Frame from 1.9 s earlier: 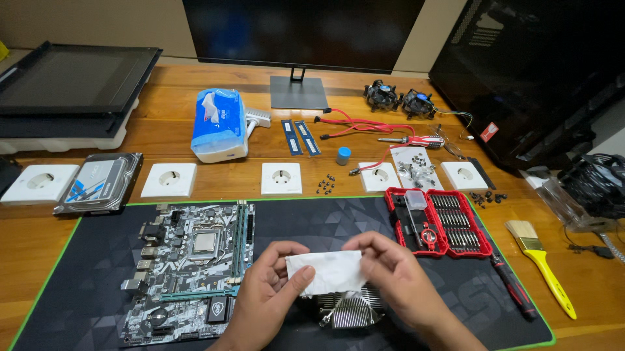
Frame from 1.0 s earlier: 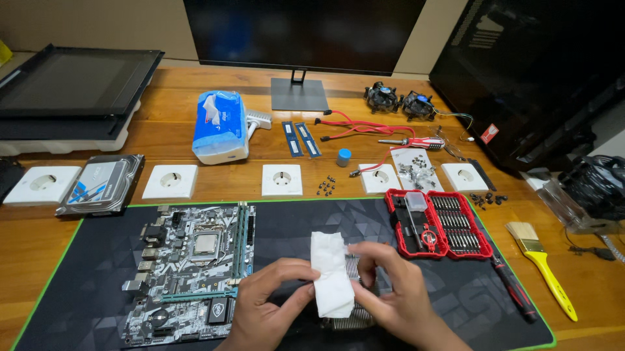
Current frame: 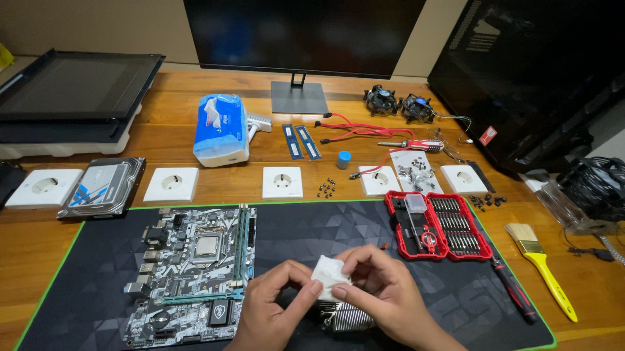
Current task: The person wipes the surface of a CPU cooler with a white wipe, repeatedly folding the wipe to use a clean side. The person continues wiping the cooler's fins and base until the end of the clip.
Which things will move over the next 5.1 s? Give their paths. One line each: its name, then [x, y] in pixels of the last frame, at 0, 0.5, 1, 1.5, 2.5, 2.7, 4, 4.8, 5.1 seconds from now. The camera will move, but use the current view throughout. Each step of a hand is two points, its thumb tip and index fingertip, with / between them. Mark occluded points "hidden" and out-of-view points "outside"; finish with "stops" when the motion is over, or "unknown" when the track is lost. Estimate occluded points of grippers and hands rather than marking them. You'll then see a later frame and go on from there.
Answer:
white wipe: [330, 278] [338, 285] [355, 287] [356, 294] [353, 291] [354, 297] [359, 301] [358, 290] [350, 288]
left hand: [317, 283]/[310, 293] [323, 289]/[313, 285] [349, 341]/[325, 248] [346, 334]/[330, 259] stops
right hand: [335, 292]/[346, 278] [328, 298]/[324, 279] [362, 286]/[348, 280] [364, 290]/[348, 296] [359, 288]/[343, 290] [362, 292]/[347, 298] [365, 296]/[350, 306] [369, 284]/[350, 290] [354, 284]/[336, 283]

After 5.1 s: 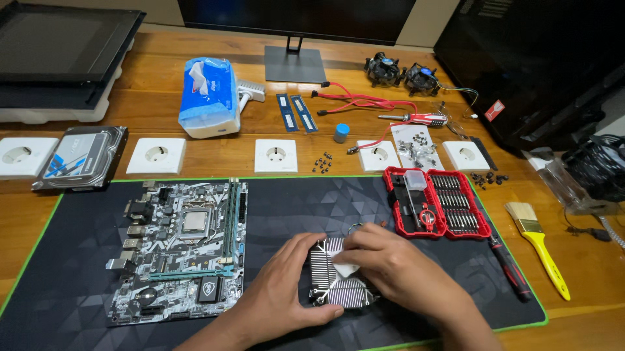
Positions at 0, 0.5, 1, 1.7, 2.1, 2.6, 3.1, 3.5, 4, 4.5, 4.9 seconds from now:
white wipe: [346, 266] [357, 263] [358, 271] [348, 264] [344, 268] [362, 272] [367, 263] [365, 269] [353, 256] [374, 238] [375, 246]
CPU cooler with silver finned heatsink: [341, 272] [341, 273] [341, 272] [340, 272] [340, 272] [341, 273] [342, 272] [342, 272] [341, 272] [344, 273] [351, 289]
left hand: [340, 311]/[326, 239] [341, 312]/[327, 240] [340, 311]/[327, 239] [341, 311]/[327, 239] [342, 311]/[327, 240] [342, 314]/[327, 239] [339, 314]/[326, 239] [340, 313]/[328, 239] [340, 313]/[327, 239] [349, 326]/[325, 238] [343, 333]/[332, 240]
right hand: [351, 263]/[331, 261] [364, 266]/[349, 258] [366, 271]/[350, 269] [355, 262]/[340, 261] [353, 265]/[336, 264] [367, 270]/[352, 272] [372, 264]/[360, 261] [371, 267]/[355, 270] [363, 254]/[348, 249] [374, 242]/[363, 240] [375, 247]/[366, 250]

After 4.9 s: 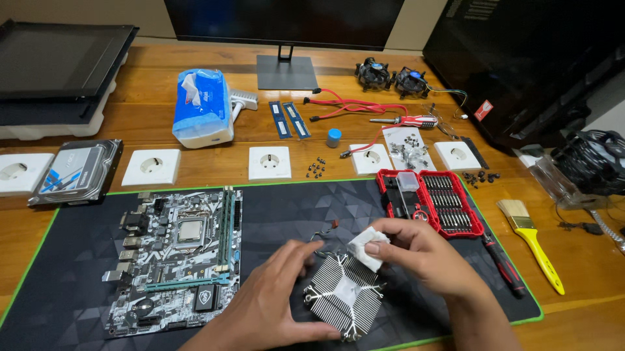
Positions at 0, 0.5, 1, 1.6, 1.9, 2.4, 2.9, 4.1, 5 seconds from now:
white wipe: [367, 248] [364, 251] [365, 253] [351, 259] [351, 262] [344, 269] [348, 277] [355, 267] [352, 283]
CPU cooler with silver finned heatsink: [346, 292] [346, 292] [346, 296] [335, 279] stops
left hand: [339, 335]/[326, 244] [339, 327]/[336, 249] [341, 338]/[338, 248] [348, 328]/[319, 242] [345, 324]/[320, 243] [343, 320]/[320, 245] stops
right hand: [368, 249]/[360, 252] [364, 256]/[364, 247] [364, 263]/[364, 249] [357, 263]/[345, 256] [352, 267]/[342, 259] [352, 274]/[344, 268] [350, 286]/[350, 283] [359, 274]/[344, 266] [358, 288]/[344, 288]

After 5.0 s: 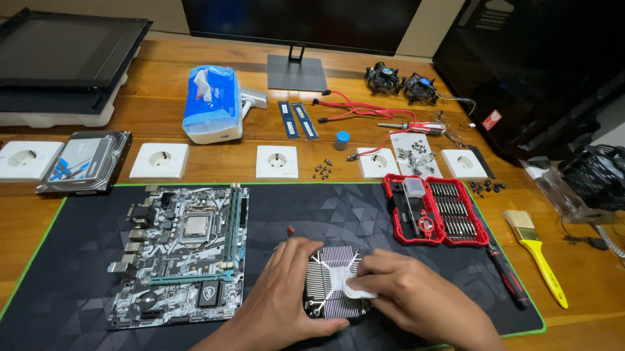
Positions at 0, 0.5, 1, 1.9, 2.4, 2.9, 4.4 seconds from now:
white wipe: [357, 288] [353, 278] [356, 286] [338, 273] [337, 280] [332, 267] [336, 283]
right hand: [363, 293]/[349, 292] [358, 283]/[347, 279] [365, 287]/[348, 287] [346, 273]/[347, 276] [338, 281]/[342, 281] [339, 271]/[339, 271] [340, 289]/[340, 283]

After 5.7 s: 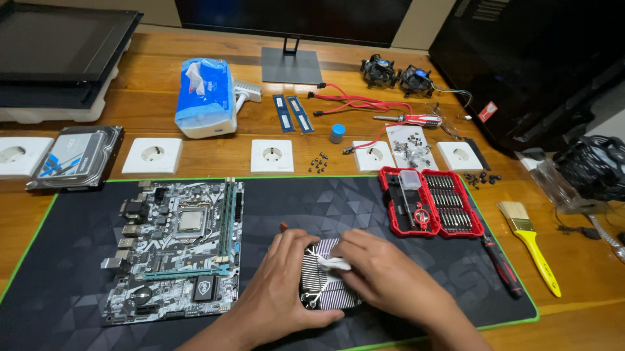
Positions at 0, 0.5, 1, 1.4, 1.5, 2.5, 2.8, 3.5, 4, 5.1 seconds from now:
white wipe: [334, 263] [332, 270] [370, 219] [338, 260] [335, 260] [371, 220] [374, 221] [386, 206] [376, 212] [373, 211]
CPU cooler with silver finned heatsink: [332, 273] [332, 274] [336, 273] [333, 274] [332, 273] [343, 273] [338, 278] [348, 287] [348, 282] [349, 280]
left hand: [341, 314]/[321, 245] [342, 315]/[322, 245] [339, 316]/[322, 241] [338, 317]/[321, 240] [339, 317]/[322, 240] [327, 289]/[319, 226] [341, 327]/[322, 235] [346, 332]/[340, 251] [341, 326]/[340, 249] [340, 323]/[342, 254]
right hand: [335, 269]/[335, 264] [331, 274]/[333, 269] [364, 226]/[360, 224] [340, 264]/[333, 258] [338, 263]/[333, 258] [367, 224]/[376, 224] [369, 223]/[377, 226] [381, 208]/[388, 212] [372, 221]/[378, 214] [374, 220]/[372, 217]

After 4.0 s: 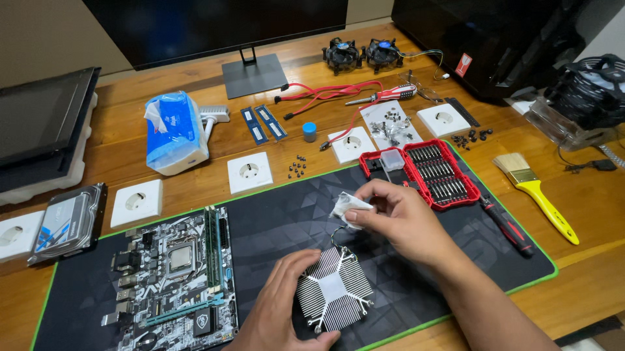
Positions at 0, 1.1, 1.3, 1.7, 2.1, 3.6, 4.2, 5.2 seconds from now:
white wipe: [350, 209] [345, 209] [334, 221] [316, 245] [309, 264] [296, 253] [299, 253] [308, 274]
left hand: [338, 332]/[321, 255] [336, 329]/[324, 259] [340, 329]/[323, 260] [313, 292]/[306, 268] [298, 278]/[293, 278] [277, 280]/[286, 264] [272, 273]/[273, 261] [266, 271]/[281, 274]
right hand: [347, 218]/[353, 210] [347, 218]/[346, 215] [339, 230]/[350, 209] [325, 247]/[328, 234] [321, 257]/[321, 251] [329, 247]/[318, 230] [323, 256]/[315, 246] [339, 249]/[322, 261]

